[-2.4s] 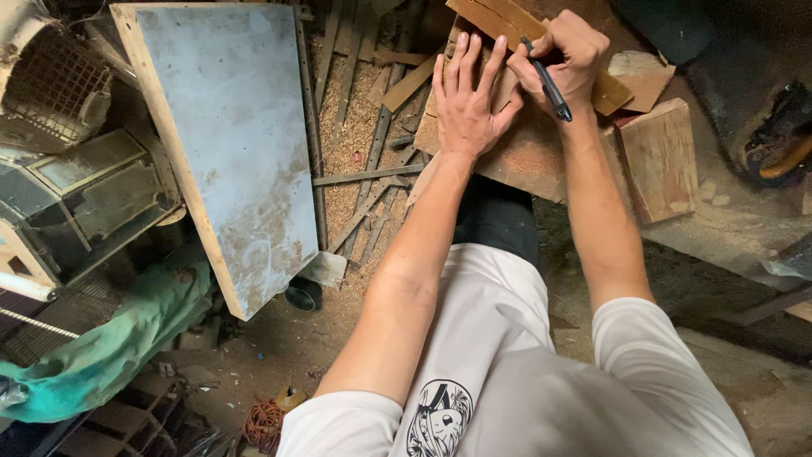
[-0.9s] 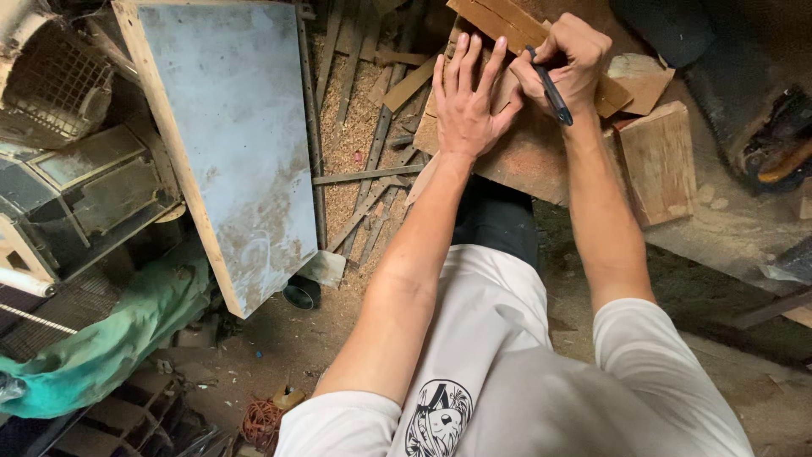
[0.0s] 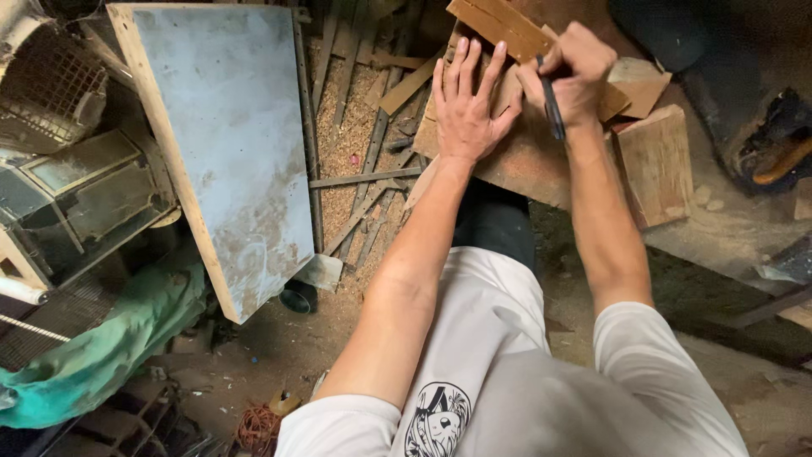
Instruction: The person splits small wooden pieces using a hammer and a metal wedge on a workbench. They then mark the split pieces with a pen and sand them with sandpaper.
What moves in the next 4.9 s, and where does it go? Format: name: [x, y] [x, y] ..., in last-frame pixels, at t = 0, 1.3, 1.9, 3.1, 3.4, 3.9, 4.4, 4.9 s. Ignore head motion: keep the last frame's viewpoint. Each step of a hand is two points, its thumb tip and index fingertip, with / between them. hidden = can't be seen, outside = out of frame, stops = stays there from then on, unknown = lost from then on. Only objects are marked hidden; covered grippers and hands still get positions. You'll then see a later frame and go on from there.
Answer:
black marker pen: [551, 99] [568, 99] [565, 94] [575, 106] [575, 101] [577, 103] [576, 102] [583, 103]
right hand: [532, 55]/[558, 67] [544, 66]/[565, 69] [538, 56]/[562, 67] [554, 63]/[578, 73] stops

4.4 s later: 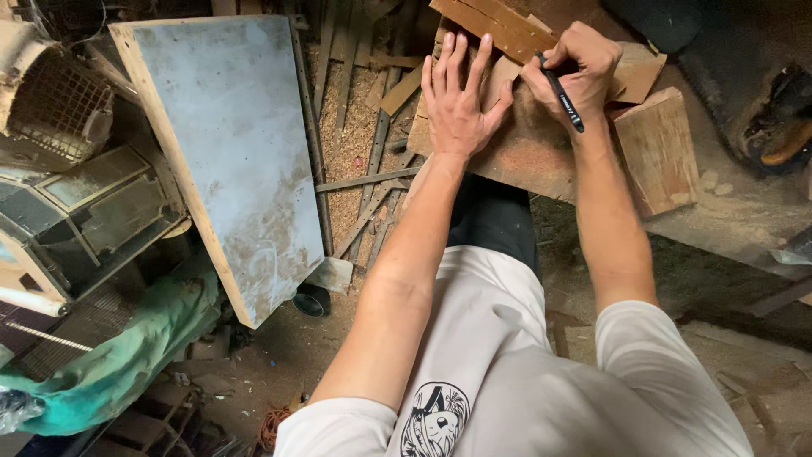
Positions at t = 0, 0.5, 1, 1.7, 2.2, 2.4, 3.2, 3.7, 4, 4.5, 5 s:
black marker pen: [561, 93] [568, 94] [563, 98] [564, 99] [567, 103] [565, 102] [564, 105] [563, 102] [565, 101] [566, 102] [573, 105]
right hand: [536, 56]/[563, 65] [537, 56]/[563, 67] [539, 59]/[562, 71] [542, 63]/[565, 71] [541, 66]/[567, 76] [541, 66]/[567, 76] [548, 66]/[571, 77] stops

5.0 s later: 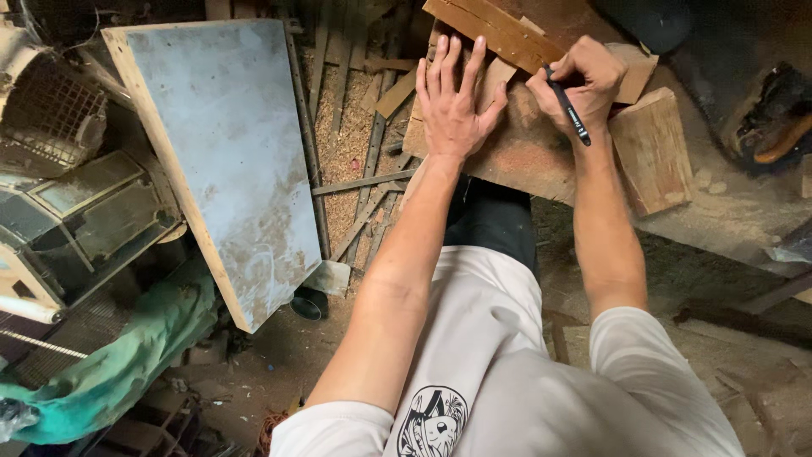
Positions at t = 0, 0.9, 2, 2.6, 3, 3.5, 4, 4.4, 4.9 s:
black marker pen: [567, 105] [575, 108] [579, 110] [541, 84] [531, 79] [529, 80] [529, 82] [530, 84] [536, 85]
right hand: [542, 67]/[566, 76] [553, 72]/[576, 79] [551, 71]/[577, 81] [501, 52]/[529, 53] [502, 43]/[526, 51] [503, 43]/[525, 53] [502, 48]/[526, 53] [504, 48]/[527, 55] [507, 52]/[531, 57]

